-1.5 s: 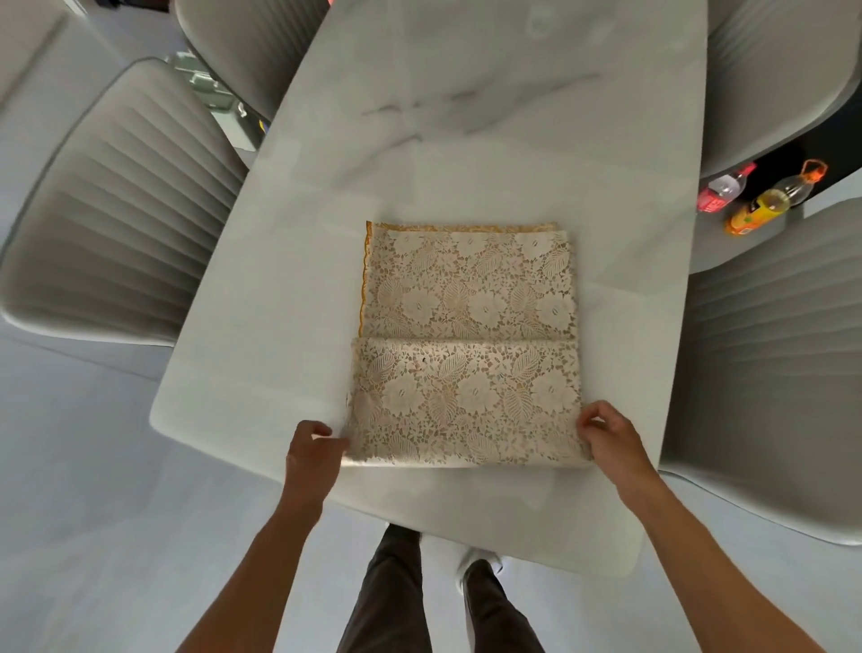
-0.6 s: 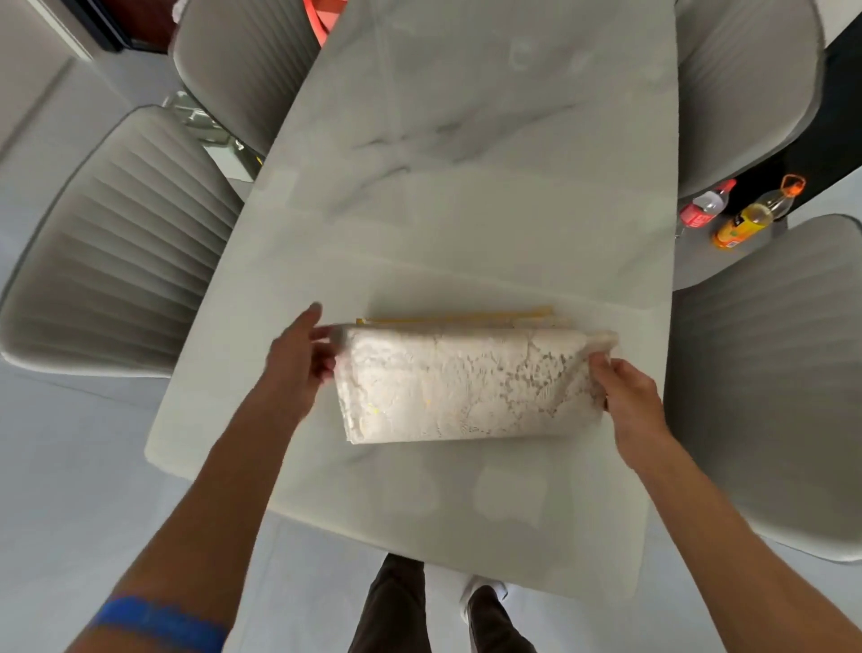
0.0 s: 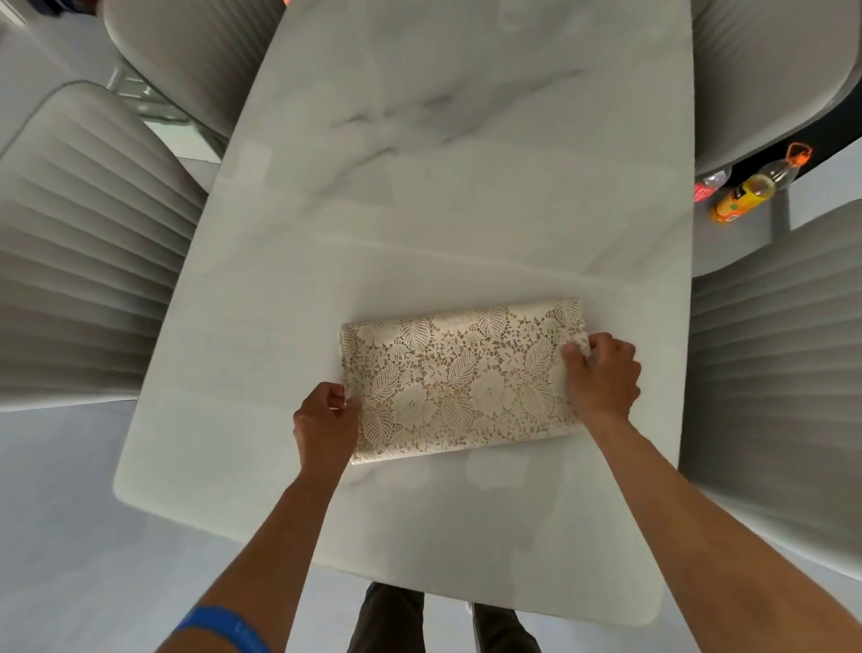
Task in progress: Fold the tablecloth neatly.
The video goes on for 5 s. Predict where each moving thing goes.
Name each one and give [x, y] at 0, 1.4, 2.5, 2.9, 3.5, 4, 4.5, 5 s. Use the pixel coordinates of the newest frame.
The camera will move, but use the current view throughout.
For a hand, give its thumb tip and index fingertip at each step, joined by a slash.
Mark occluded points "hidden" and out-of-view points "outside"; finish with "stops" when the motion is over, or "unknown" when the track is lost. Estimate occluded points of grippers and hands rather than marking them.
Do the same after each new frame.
cream lace tablecloth: [466, 380] [473, 395] [473, 421] [469, 419] [469, 380] [466, 372] stops
left hand: [356, 399]/[350, 399] [444, 472]/[432, 475] [413, 512]/[422, 494] [391, 506]/[450, 460] [427, 448]/[422, 438] [408, 410]/[406, 441] [400, 392]/[388, 415] [405, 403]/[437, 361]
right hand: [568, 347]/[585, 350] [519, 491]/[528, 445] [554, 521]/[520, 502] [557, 496]/[507, 471] [517, 421]/[510, 420] [531, 379]/[528, 414] [477, 398]/[481, 362] [496, 452]/[482, 398]

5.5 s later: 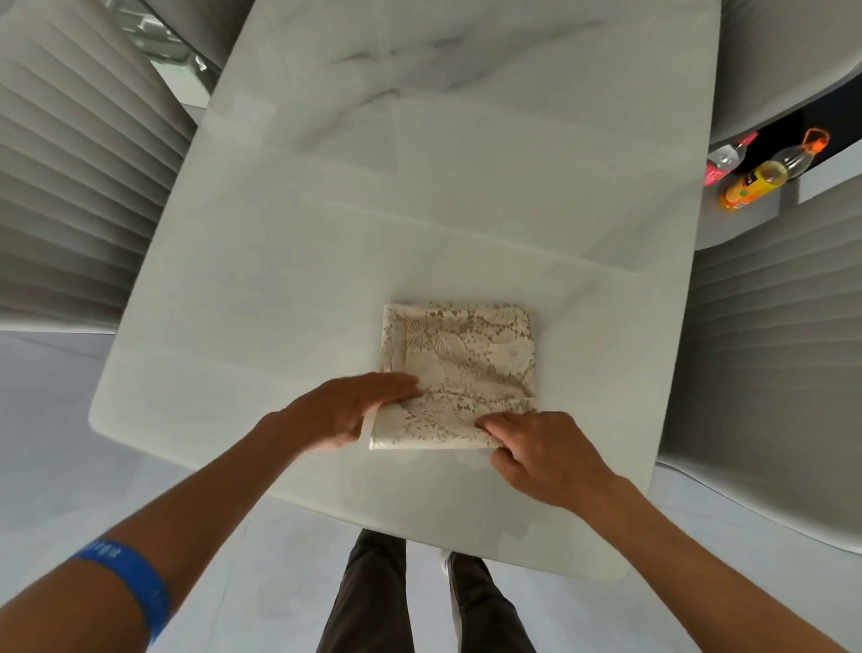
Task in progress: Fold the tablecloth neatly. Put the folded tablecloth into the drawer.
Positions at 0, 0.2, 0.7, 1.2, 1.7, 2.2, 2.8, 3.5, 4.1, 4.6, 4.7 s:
cream lace tablecloth: [455, 376] [448, 372] [453, 348] [452, 346] [444, 346] [456, 368] [423, 463] outside hidden hidden hidden
left hand: [373, 422]/[417, 384] [402, 419]/[402, 386] [386, 348]/[376, 378] [382, 339]/[371, 345] [428, 336]/[421, 296] [447, 378]/[418, 344] [416, 515]/[377, 443] outside unknown
right hand: [499, 444]/[488, 438] [496, 390]/[495, 392] [500, 330]/[509, 291] [432, 345]/[431, 307] [458, 340]/[468, 299] [476, 380]/[506, 333] [383, 490]/[431, 373] outside unknown

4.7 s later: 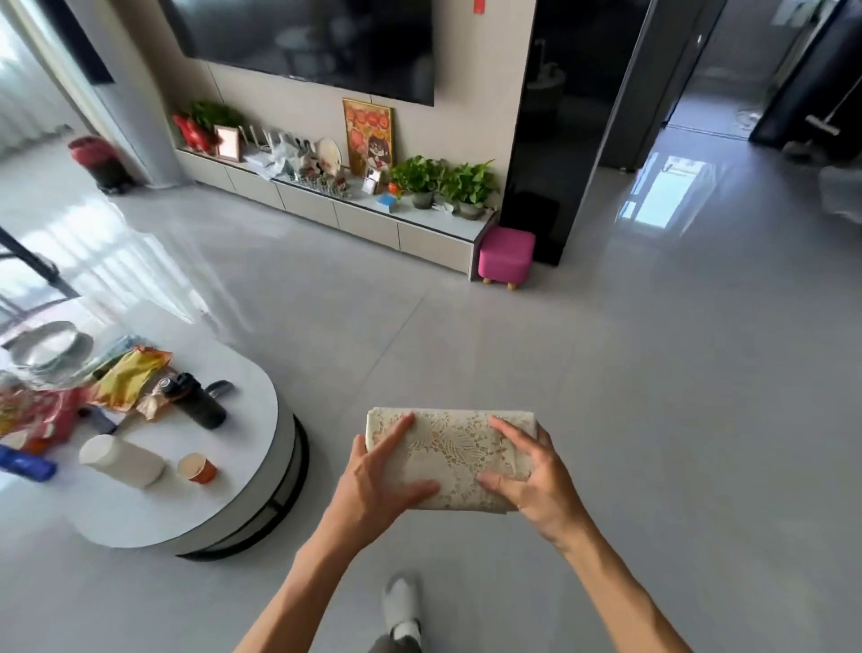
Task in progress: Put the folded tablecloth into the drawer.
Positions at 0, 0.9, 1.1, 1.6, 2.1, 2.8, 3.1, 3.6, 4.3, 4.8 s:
cream lace tablecloth: [451, 458] [425, 186] [417, 166] [405, 196] [407, 262] [397, 271] [394, 268] [400, 264] [403, 248] [411, 245]
beige cabinet drawer: [435, 248] [435, 248] [435, 248] [435, 248] [435, 248] [435, 248] [439, 247] [440, 253] [429, 248] [419, 273]
left hand: [441, 486]/[411, 413] [414, 176]/[409, 163] [408, 156]/[404, 144] [396, 190]/[394, 181] [395, 258]/[399, 259] [392, 264]/[399, 263] [388, 262]/[395, 260] [393, 261]/[398, 256] [396, 243]/[401, 238] [399, 239]/[407, 236]
right hand: [473, 480]/[484, 421] [434, 185]/[441, 168] [428, 166]/[434, 150] [410, 193]/[419, 189] [414, 261]/[420, 254] [449, 259]/[443, 263] [454, 260]/[445, 264] [444, 262]/[442, 271] [423, 232]/[427, 240] [433, 241]/[422, 248]

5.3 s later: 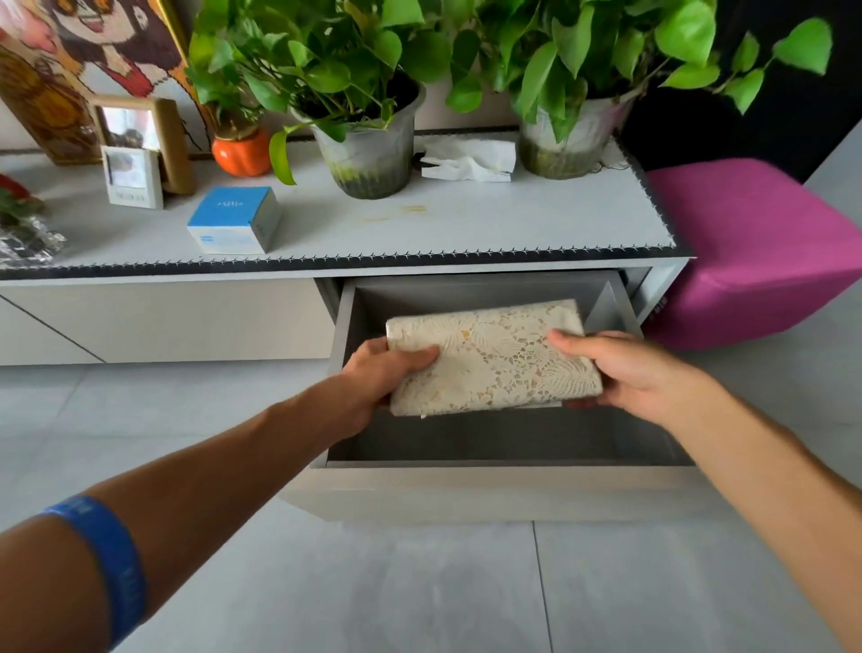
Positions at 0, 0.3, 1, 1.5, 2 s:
cream lace tablecloth: [490, 358] [484, 382] [490, 391] [490, 391] hidden
beige cabinet drawer: [498, 444] [498, 444] [498, 444] [499, 408] [483, 311]
left hand: [440, 365]/[428, 353] [410, 402]/[425, 375] [434, 373]/[439, 353] [365, 472]/[420, 443] [376, 361]/[405, 311]
right hand: [538, 349]/[537, 354] [548, 388]/[543, 379] [558, 367]/[554, 342] [558, 461]/[501, 429] [582, 348]/[547, 299]

